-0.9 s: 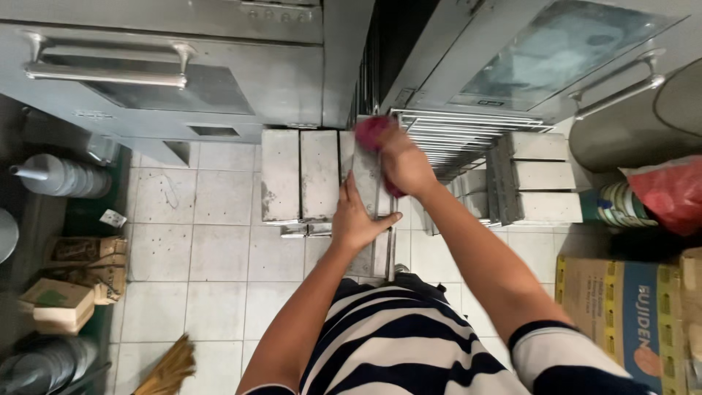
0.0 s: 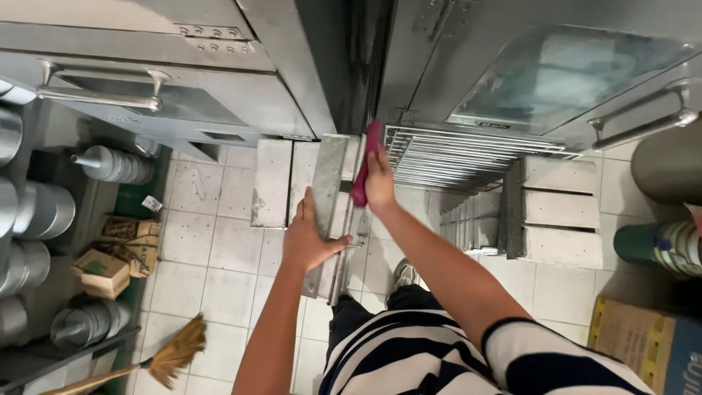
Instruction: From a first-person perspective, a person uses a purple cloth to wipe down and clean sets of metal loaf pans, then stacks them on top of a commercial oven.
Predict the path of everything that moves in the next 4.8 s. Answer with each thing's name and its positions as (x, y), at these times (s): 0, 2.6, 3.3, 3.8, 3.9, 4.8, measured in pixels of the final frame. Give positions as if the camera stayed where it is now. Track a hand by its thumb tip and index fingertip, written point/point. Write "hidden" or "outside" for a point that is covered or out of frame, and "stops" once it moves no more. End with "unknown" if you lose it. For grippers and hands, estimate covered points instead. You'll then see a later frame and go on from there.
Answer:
purple cloth: (366, 162) (533, 364) (356, 198) (367, 211) (371, 202) (359, 198)
right hand: (368, 159)/(370, 147) outside/(573, 368) (350, 197)/(366, 180) (374, 203)/(368, 200) (376, 191)/(366, 192) (373, 190)/(368, 185)

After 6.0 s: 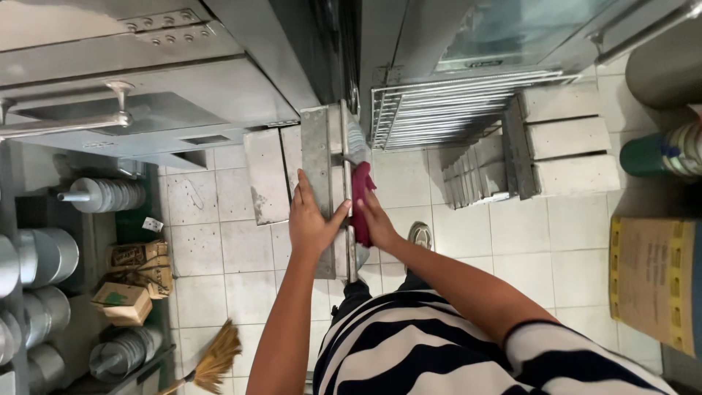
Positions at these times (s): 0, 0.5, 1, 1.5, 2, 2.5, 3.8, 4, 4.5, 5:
purple cloth: (361, 202) (365, 235) (368, 239) (368, 193) (363, 141) (375, 113) (369, 160) (386, 170) (377, 175) (379, 185)
set of three joined metal loaf pans: (331, 192) (328, 194) (328, 192) (337, 193) (338, 192) (350, 187) (289, 198) (289, 206) (295, 197) (297, 196)
left hand: (351, 209)/(298, 177) (352, 209)/(297, 177) (354, 208)/(300, 176) (359, 207)/(307, 173) (362, 220)/(302, 179) (374, 212)/(315, 170) (303, 228)/(297, 167) stops
right hand: (354, 194)/(358, 186) (366, 222)/(363, 210) (370, 229)/(358, 232) (378, 188)/(372, 176) (367, 126)/(357, 112) (381, 95)/(369, 98) (372, 174)/(375, 156) (392, 171)/(387, 156) (378, 161)/(374, 178) (378, 167)/(372, 179)

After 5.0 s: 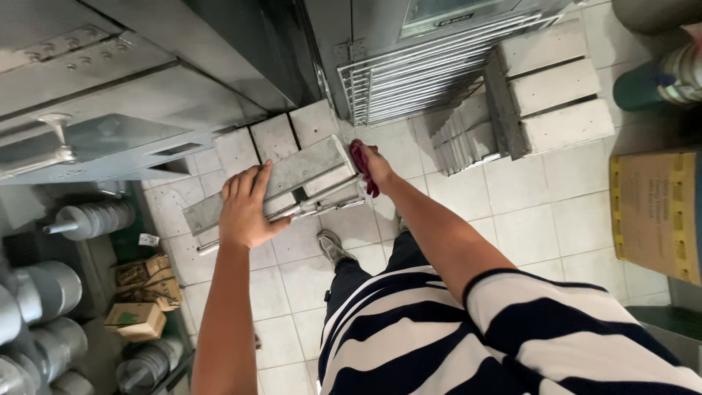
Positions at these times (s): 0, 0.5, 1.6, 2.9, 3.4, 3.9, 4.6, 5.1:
purple cloth: (363, 167) (364, 163) (360, 170) (353, 223) (325, 195) (328, 196) (302, 169) (287, 165)
set of three joined metal loaf pans: (278, 194) (279, 191) (274, 194) (295, 204) (292, 204) (294, 206) (289, 214) (287, 211)
left hand: (289, 228)/(270, 170) (293, 225)/(274, 168) (284, 233)/(277, 169) (291, 226)/(308, 204) (314, 213)/(289, 190) (314, 215)/(287, 190) (307, 227)/(272, 199) (311, 226)/(277, 199)
right hand: (358, 149)/(355, 161) (366, 151)/(356, 158) (364, 160)/(350, 161) (345, 227)/(336, 204) (322, 194)/(317, 179) (316, 182)/(316, 170) (295, 149)/(302, 156) (285, 173)/(285, 154)

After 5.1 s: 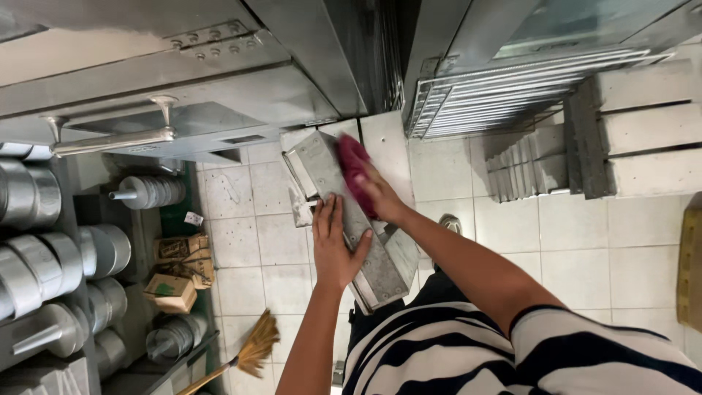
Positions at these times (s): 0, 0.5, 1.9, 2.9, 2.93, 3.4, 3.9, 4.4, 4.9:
purple cloth: (355, 173) (351, 143) (350, 185) (367, 216) (365, 213) (372, 208) (364, 212) (380, 252) (361, 227)
left hand: (372, 239)/(343, 207) (381, 229)/(351, 196) (388, 246)/(337, 228) (340, 232)/(329, 206) (339, 231)/(329, 206) (354, 223)/(344, 203) (339, 191)/(328, 166) (343, 185)/(335, 161) (333, 182)/(330, 158)
right hand: (354, 181)/(354, 162) (350, 148)/(340, 141) (354, 192)/(347, 179) (365, 251)/(355, 220) (363, 248)/(353, 216) (372, 242)/(361, 211) (361, 247)/(353, 215) (392, 291)/(373, 263) (363, 252)/(348, 222)

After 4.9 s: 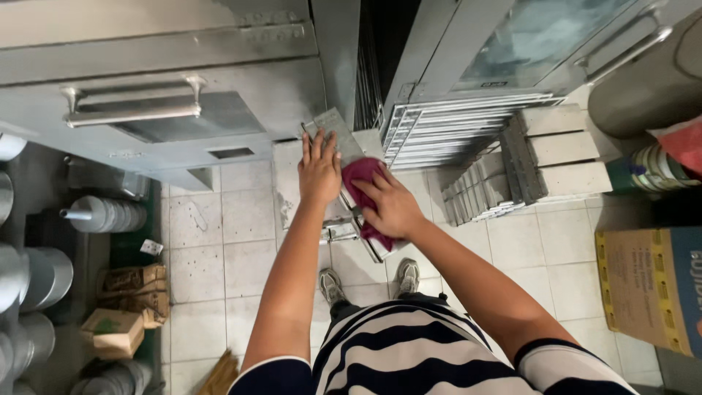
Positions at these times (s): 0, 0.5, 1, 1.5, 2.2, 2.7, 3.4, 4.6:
purple cloth: (366, 194) (424, 229) (399, 211) (414, 234) (487, 249) (500, 245) (431, 205) (413, 185)
set of three joined metal loaf pans: (352, 184) (357, 185) (354, 185) (361, 187) (363, 187) (363, 189) (344, 199) (351, 192)
left hand: (340, 161)/(336, 143) (341, 162)/(338, 143) (341, 163)/(338, 143) (353, 166)/(344, 147) (349, 227)/(394, 202) (346, 228)/(392, 200) (368, 226)/(368, 174) (383, 218)/(370, 171)
right hand: (368, 217)/(355, 190) (425, 227)/(409, 211) (402, 202)/(395, 189) (415, 221)/(405, 237) (509, 240)/(484, 245) (521, 232)/(493, 230) (447, 195)/(431, 187) (421, 178)/(413, 174)

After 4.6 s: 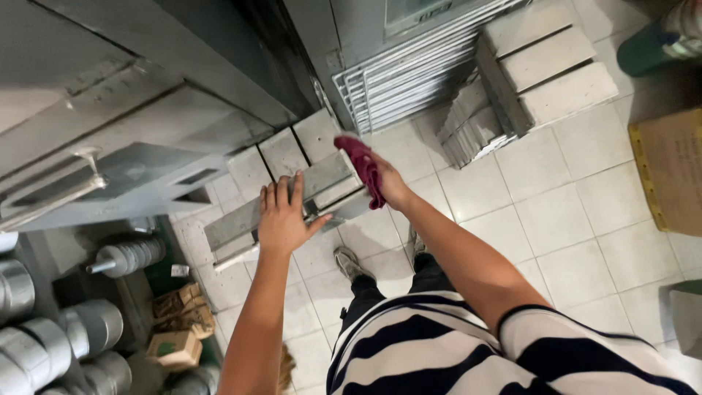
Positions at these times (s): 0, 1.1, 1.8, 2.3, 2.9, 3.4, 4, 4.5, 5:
purple cloth: (363, 170) (354, 166) (379, 173) (405, 191) (422, 187) (336, 210) (351, 159) (317, 176) (261, 192)
set of three joined metal loaf pans: (287, 208) (282, 208) (286, 212) (290, 213) (291, 205) (324, 212) (324, 213) (318, 213) (324, 211)
left hand: (332, 223)/(301, 179) (334, 222)/(304, 178) (311, 225)/(290, 177) (302, 235)/(306, 184) (257, 217)/(244, 185) (281, 231)/(275, 226) (274, 229)/(279, 228) (273, 226)/(276, 226) (268, 229)/(277, 224)
right hand: (367, 162)/(362, 156) (359, 189)/(349, 173) (391, 162)/(391, 153) (417, 178)/(412, 175) (434, 174)/(430, 171) (338, 230)/(335, 212) (351, 159)/(355, 149) (322, 194)/(318, 176) (263, 216)/(252, 200)

